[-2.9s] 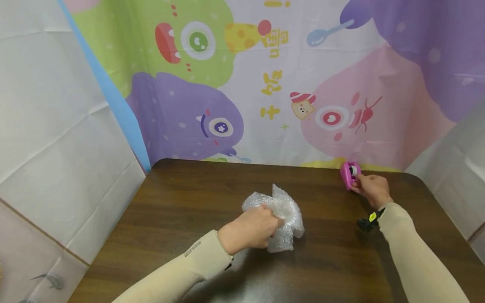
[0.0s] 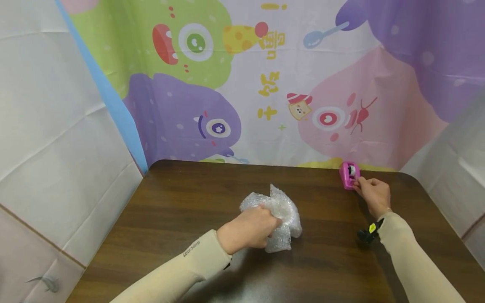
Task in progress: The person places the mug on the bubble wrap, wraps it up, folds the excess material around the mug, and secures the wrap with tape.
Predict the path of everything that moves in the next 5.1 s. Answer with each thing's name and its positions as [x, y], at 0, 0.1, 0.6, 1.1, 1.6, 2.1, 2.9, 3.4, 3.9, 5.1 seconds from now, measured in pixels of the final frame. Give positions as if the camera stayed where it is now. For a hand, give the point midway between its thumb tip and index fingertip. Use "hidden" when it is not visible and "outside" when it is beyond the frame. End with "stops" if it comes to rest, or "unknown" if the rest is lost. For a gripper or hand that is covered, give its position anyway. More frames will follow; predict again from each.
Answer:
strip of clear tape: hidden hidden hidden [360, 184] [360, 182] [354, 181] hidden hidden hidden [339, 189]
right hand: [349, 180] [349, 180] [350, 184] [353, 189] [354, 183] [348, 182] [347, 186] [347, 186] [350, 191] [332, 187]

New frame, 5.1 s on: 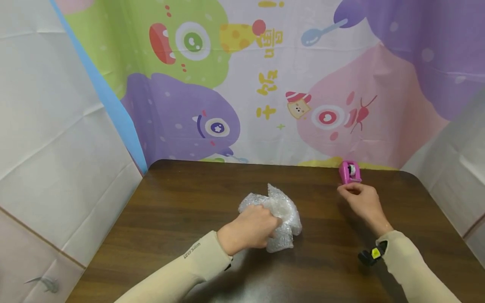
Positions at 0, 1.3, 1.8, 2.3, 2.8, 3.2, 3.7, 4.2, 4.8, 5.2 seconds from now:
strip of clear tape: [339, 189] [299, 207] [289, 221] [287, 222] [288, 220] [288, 217] [287, 215] [286, 216] [285, 219] hidden
left hand: [269, 228] [275, 228] [278, 238] [276, 231] stops
right hand: [332, 186] [295, 208] [286, 218] [283, 221] [285, 217] [285, 215] [284, 214] [285, 214] [286, 212] [284, 206]

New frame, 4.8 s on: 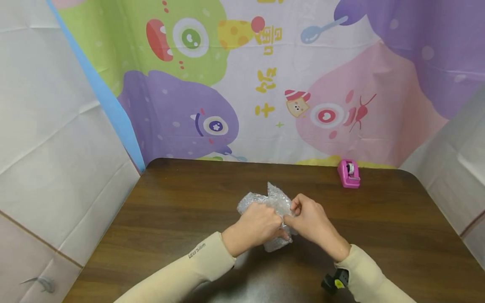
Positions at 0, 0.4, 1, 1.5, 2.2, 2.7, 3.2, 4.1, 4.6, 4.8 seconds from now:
mug wrapped in bubble wrap: [272, 214] [272, 214] [272, 214] [274, 218] [273, 219] [269, 225] [271, 227] [272, 218] stops
left hand: [275, 231] [275, 231] [275, 229] [267, 209] [256, 202] [263, 199] [270, 202] [284, 229] [281, 228] [276, 228]
right hand: [284, 211] [283, 205] [282, 206] [280, 191] [280, 200] [281, 220] [283, 214] [263, 192] [265, 196] [271, 195]

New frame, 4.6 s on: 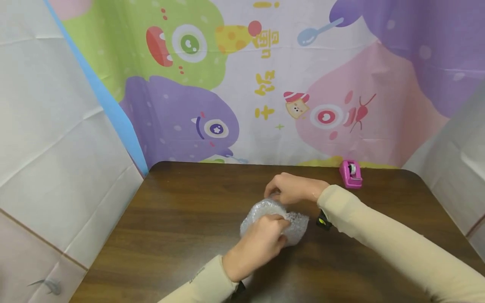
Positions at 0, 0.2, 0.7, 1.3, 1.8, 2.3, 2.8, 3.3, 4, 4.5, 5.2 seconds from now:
left hand: [281, 230] [276, 229] [259, 221] [265, 224] [268, 224] [271, 222] stops
right hand: [266, 197] [271, 197] [285, 205] [291, 214] [289, 217] [288, 217] [285, 217] [284, 219] [295, 216] [316, 198] [337, 179]

